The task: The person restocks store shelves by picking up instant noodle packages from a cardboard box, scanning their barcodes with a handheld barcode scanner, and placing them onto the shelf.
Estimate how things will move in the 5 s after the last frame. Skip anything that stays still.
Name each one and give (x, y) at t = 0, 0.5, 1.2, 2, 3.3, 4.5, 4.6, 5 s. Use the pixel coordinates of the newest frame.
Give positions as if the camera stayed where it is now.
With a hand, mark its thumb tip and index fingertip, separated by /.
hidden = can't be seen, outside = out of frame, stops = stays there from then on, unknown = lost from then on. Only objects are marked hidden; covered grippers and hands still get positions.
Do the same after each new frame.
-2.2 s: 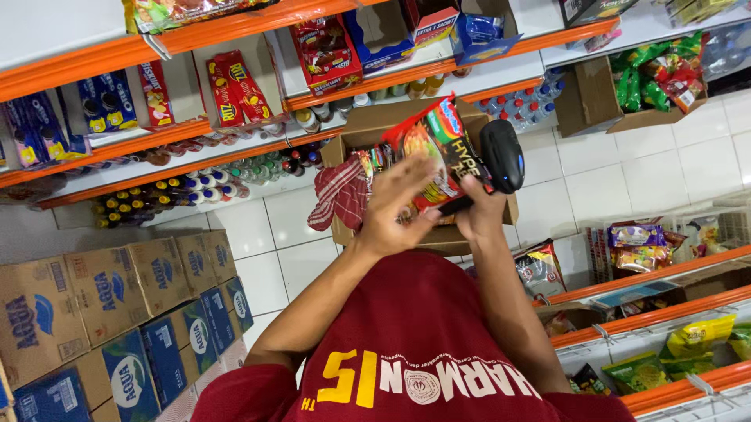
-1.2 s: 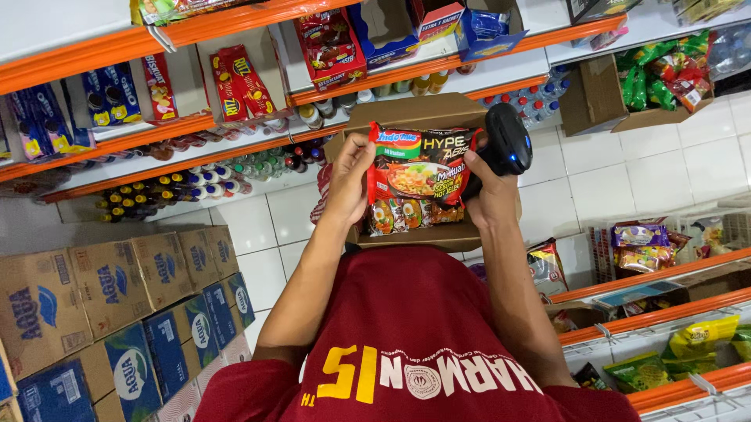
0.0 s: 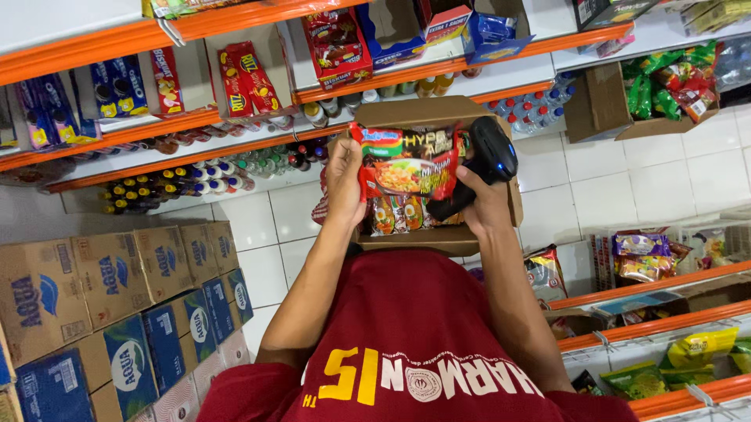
black handheld barcode scanner: (490, 151) (481, 147) (599, 37) outside (488, 156) (478, 181) (482, 179) (533, 157)
red and black Indomie noodle packet: (408, 161) (400, 170) (538, 19) outside hidden hidden hidden hidden
red and black Indomie noodle packet: hidden hidden (465, 163) (465, 163) (465, 163) (434, 177) (441, 180) (489, 157)
left hand: (353, 145)/(359, 153) (350, 149)/(357, 152) (471, 56)/(458, 24) outside (404, 207)/(397, 202) (409, 195)/(409, 195) (422, 197)/(422, 195) (501, 207)/(483, 162)
right hand: (455, 171)/(469, 152) (448, 170)/(460, 153) (548, 58)/(571, 34) outside (475, 174)/(476, 167) (463, 189)/(463, 183) (466, 188)/(467, 181) (504, 175)/(513, 158)

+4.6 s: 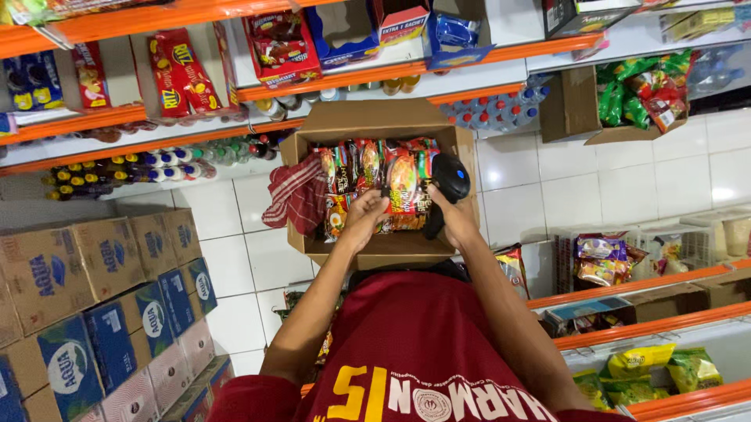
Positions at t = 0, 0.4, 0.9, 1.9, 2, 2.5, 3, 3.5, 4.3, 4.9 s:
black handheld barcode scanner: (449, 179) (502, 158) (546, 123) (527, 125) (518, 125) (496, 129) (466, 174) (445, 198) (563, 103) outside
red and black Indomie noodle packet: (407, 178) (455, 156) (468, 148) (455, 161) (447, 160) (422, 165) (392, 151) (394, 149) (509, 109) outside
left hand: (385, 196)/(386, 193) (465, 212)/(447, 161) (465, 173)/(463, 161) (457, 189)/(430, 162) (449, 188)/(424, 160) (421, 198)/(403, 172) (398, 182)/(379, 160) (400, 182)/(381, 159) (514, 186)/(518, 124) outside
right hand: (432, 189)/(434, 180) (471, 177)/(481, 158) (519, 144)/(525, 129) (506, 163)/(509, 140) (500, 159)/(502, 138) (470, 167)/(477, 143) (456, 199)/(462, 193) (439, 223)/(437, 202) (516, 135)/(516, 106) outside

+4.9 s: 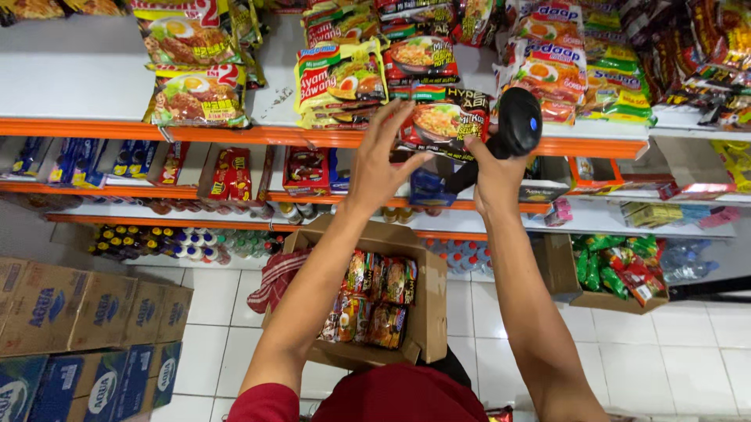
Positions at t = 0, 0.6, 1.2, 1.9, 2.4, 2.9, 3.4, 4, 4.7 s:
black handheld barcode scanner: (518, 123) (476, 104) (474, 166) (429, 286) (432, 283) (439, 259) (455, 253) (458, 254) (437, 267)
red and black Indomie noodle packet: (444, 121) (433, 88) hidden hidden hidden hidden hidden hidden hidden
red and black Indomie noodle packet: (398, 280) (398, 280) (398, 280) (407, 258) (404, 259) (397, 269) (406, 258) (408, 258) (387, 241)
left hand: (431, 156)/(412, 105) (416, 123)/(402, 93) (381, 188)/(361, 169) (404, 276)/(392, 274) (395, 272)/(394, 271) (378, 292)/(383, 280) (387, 272)/(381, 244) (392, 281)/(386, 247) (379, 268)/(368, 237)
right hand: (468, 140)/(497, 123) (440, 121)/(487, 88) (443, 172)/(479, 153) (417, 298)/(420, 295) (420, 292)/(422, 289) (420, 275)/(427, 263) (427, 268)/(439, 259) (429, 279)/(441, 259) (420, 283)/(425, 277)

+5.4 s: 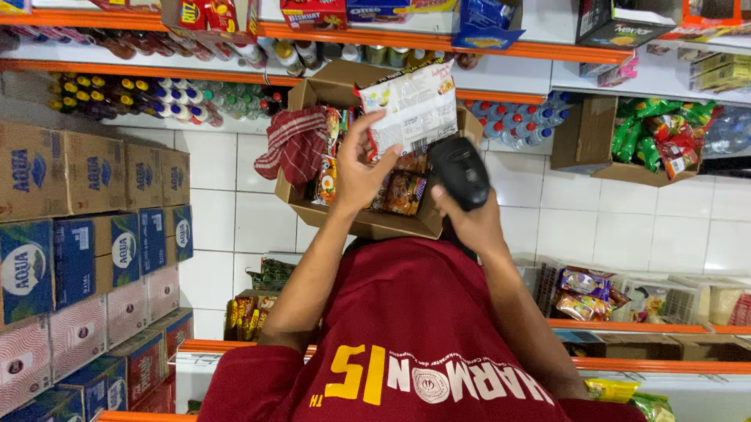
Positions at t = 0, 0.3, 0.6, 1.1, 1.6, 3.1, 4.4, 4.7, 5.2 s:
black handheld barcode scanner: (459, 172) (504, 131) (581, 74) outside outside (437, 161) (480, 118) (482, 121) (485, 114)
red and black Indomie noodle packet: (410, 110) (445, 120) (516, 55) outside outside hidden hidden hidden hidden
red and black Indomie noodle packet: (375, 135) (375, 135) (375, 135) (375, 135) (375, 135) (371, 122) (413, 120) (411, 123) (395, 116)
left hand: (400, 151)/(383, 113) (427, 149)/(398, 119) (469, 138)/(475, 92) outside outside (378, 140)/(352, 130) (392, 145)/(373, 111) (398, 151)/(391, 115) (388, 151)/(381, 118)
right hand: (433, 190)/(438, 182) (453, 151)/(481, 114) (524, 91)/(535, 58) outside outside (428, 169)/(424, 169) (454, 140)/(458, 120) (454, 146)/(462, 120) (459, 134)/(461, 127)

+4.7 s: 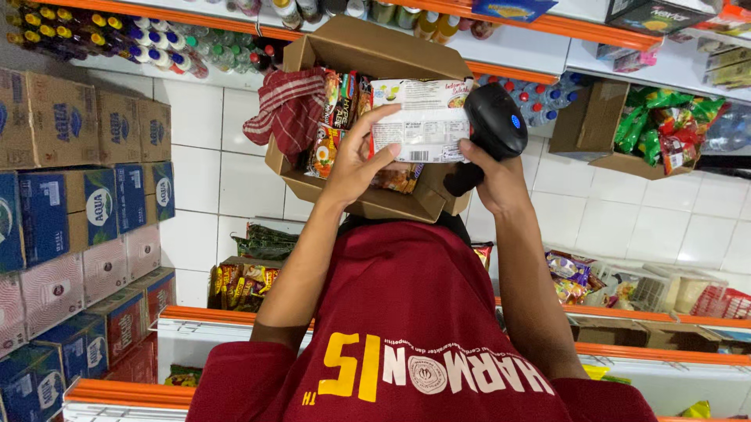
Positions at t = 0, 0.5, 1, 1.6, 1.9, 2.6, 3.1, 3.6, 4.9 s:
black handheld barcode scanner: (496, 121) (502, 115) (439, 159) (423, 167) (420, 171) (526, 124) outside outside outside
red and black Indomie noodle packet: (421, 121) (408, 111) (387, 93) (385, 93) (385, 93) (451, 104) (545, 6) outside outside
left hand: (400, 148)/(396, 106) (389, 147)/(385, 107) (376, 133)/(366, 97) (376, 132)/(365, 97) (377, 133)/(366, 98) (436, 145)/(434, 121) (521, 72)/outside outside outside
right hand: (463, 147)/(473, 117) (470, 135)/(473, 126) (422, 181)/(428, 167) (405, 191)/(412, 173) (405, 192)/(414, 164) (472, 146)/(497, 112) (619, 21)/outside outside outside

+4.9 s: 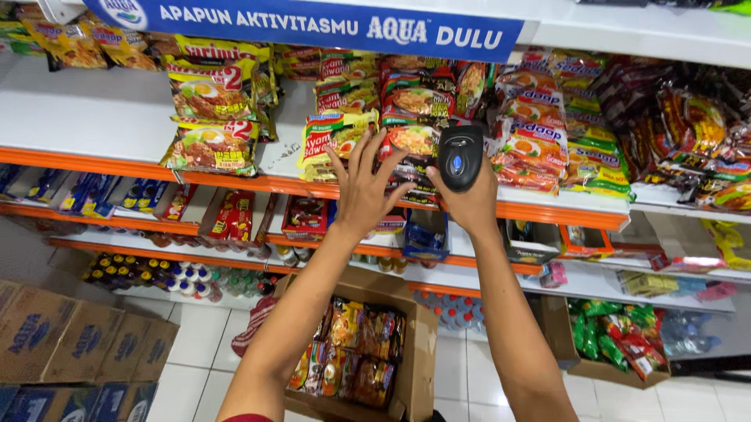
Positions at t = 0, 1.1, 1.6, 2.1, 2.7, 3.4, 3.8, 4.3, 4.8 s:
black handheld barcode scanner: (460, 157) (392, 317) (390, 322) (393, 327) (412, 310) (415, 301) (419, 302) (422, 295) (419, 285)
black and orange Sedaap noodle packet: (381, 333) (381, 333) (319, 274) (310, 266) (322, 313) outside outside outside (342, 415)
left hand: (414, 188)/(405, 153) (360, 326)/(354, 306) (379, 315)/(364, 298) (375, 295)/(362, 298) (347, 329)/(356, 329) (368, 341)/(353, 321) (362, 343)/(348, 324) (367, 337)/(348, 318) (332, 327)/(339, 315)
right hand: (429, 170)/(454, 151) (381, 327)/(383, 326) (376, 328)/(378, 325) (379, 335)/(383, 331) (394, 323)/(400, 312) (402, 317)/(407, 299) (404, 322)/(407, 301) (407, 315)/(409, 305) (399, 307)/(406, 288)

